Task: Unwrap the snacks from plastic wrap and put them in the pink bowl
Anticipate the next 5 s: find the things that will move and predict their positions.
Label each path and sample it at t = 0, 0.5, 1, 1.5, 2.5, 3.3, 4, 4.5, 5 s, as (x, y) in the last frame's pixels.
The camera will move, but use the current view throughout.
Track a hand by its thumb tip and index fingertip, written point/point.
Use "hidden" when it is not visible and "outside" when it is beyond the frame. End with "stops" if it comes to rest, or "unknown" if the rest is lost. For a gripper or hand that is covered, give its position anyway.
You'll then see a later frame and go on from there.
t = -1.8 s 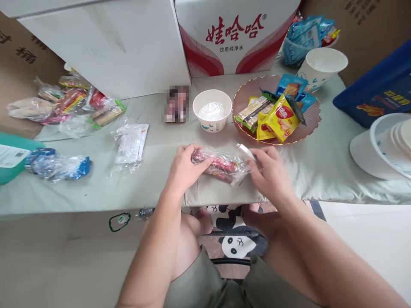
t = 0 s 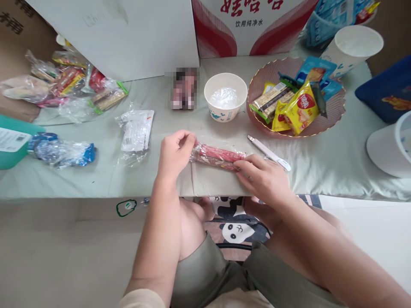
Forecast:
clear plastic wrap sheet: (218, 157) (227, 152) (222, 172) (246, 177) stops
bunch of red, yellow and brown snack bars: (220, 156) (224, 150) (226, 155) (227, 157) (231, 145) (243, 144) (277, 126) (304, 112) (290, 122)
left hand: (194, 135)/(196, 143) (194, 134)/(198, 144) (207, 189)/(191, 207) (218, 160)/(224, 154) (208, 150)/(203, 144) (229, 164)/(226, 163) (226, 158)/(228, 149) stops
right hand: (239, 169)/(236, 166) (257, 165)/(254, 169) (246, 179)/(240, 177) (235, 172)/(229, 168) (239, 161)/(240, 149) (235, 148)/(243, 139) unknown

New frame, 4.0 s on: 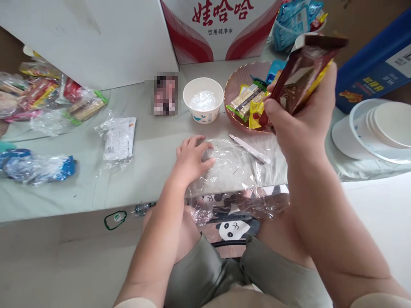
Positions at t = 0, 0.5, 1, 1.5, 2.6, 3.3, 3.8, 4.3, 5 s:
clear plastic wrap sheet: (231, 177) (231, 177) (231, 177) (231, 177) (231, 177) (224, 168) (220, 164) (228, 161) (184, 166)
bunch of red, yellow and brown snack bars: (252, 125) (274, 110) (265, 119) (271, 112) (259, 123) stops
left hand: (212, 159)/(213, 150) (212, 159)/(212, 148) (212, 159)/(212, 149) (212, 158)/(212, 148) (197, 160)/(196, 138) (184, 139)/(172, 127) (168, 131)/(168, 128) (186, 141)/(184, 141) (136, 125)/(133, 137)

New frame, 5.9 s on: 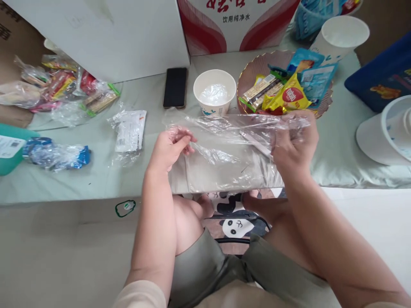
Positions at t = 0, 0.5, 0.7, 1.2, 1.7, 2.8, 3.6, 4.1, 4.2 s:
clear plastic wrap sheet: (232, 150) (233, 155) (232, 155) (227, 152) (229, 153) (220, 166) (229, 157) (224, 157) (227, 159)
left hand: (195, 138)/(190, 136) (189, 131)/(181, 128) (191, 132)/(184, 126) (190, 132)/(177, 129) (177, 126)/(170, 127) (177, 145)/(178, 125) (170, 116)/(196, 125) (209, 157)/(210, 163) (214, 165)/(213, 167)

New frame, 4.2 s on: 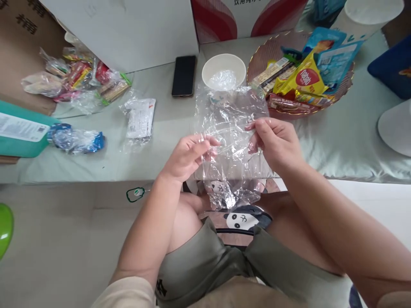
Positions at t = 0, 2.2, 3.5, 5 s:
clear plastic wrap sheet: (232, 144) (216, 149) (229, 153) (232, 134)
left hand: (218, 144)/(218, 150) (194, 131)/(201, 117) (215, 127)/(215, 133) (222, 139)/(219, 136)
right hand: (255, 117)/(245, 133) (245, 139)/(236, 131) (247, 134)/(249, 112) (247, 134)/(246, 141)

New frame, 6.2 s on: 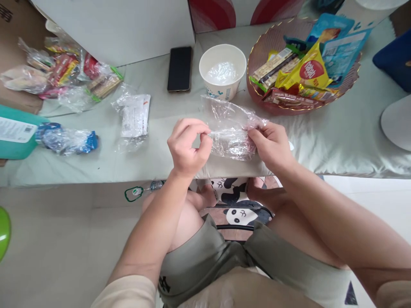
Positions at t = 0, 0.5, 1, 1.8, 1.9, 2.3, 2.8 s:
clear plastic wrap sheet: (232, 130) (233, 131) (230, 134) (230, 141) (224, 143) (225, 156) (227, 136)
left hand: (205, 134)/(210, 138) (213, 123)/(202, 121) (214, 128)/(205, 114) (203, 120)/(205, 134) (207, 125)/(205, 134) (216, 159)/(227, 144) (221, 137)/(224, 132)
right hand: (247, 130)/(252, 141) (251, 130)/(254, 140) (249, 131)/(250, 138) (258, 127)/(249, 136) (252, 130)/(246, 146) (233, 155)/(230, 141) (234, 152)/(238, 156)

